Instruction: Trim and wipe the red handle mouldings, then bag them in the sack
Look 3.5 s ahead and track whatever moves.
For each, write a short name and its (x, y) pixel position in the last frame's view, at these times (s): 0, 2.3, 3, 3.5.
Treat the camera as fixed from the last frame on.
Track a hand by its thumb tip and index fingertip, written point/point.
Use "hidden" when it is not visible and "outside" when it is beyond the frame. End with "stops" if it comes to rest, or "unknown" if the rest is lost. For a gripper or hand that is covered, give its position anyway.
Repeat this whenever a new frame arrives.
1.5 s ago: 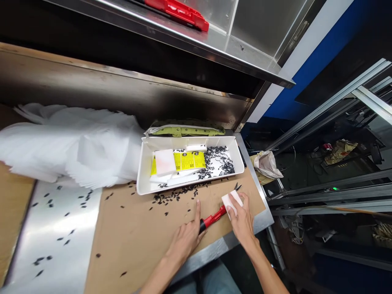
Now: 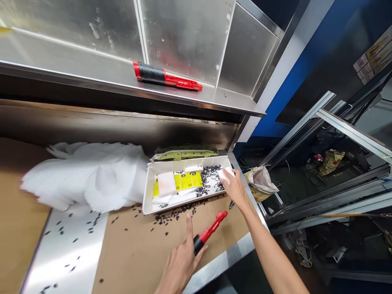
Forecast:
red handle moulding with black grip: (209, 232) (312, 212) (311, 209) (304, 205)
white wiping pad: (225, 174) hidden (275, 179) hidden
left hand: (200, 242)/(186, 218) (319, 216)/(307, 209) (318, 216)/(308, 210) (302, 213)/(304, 206)

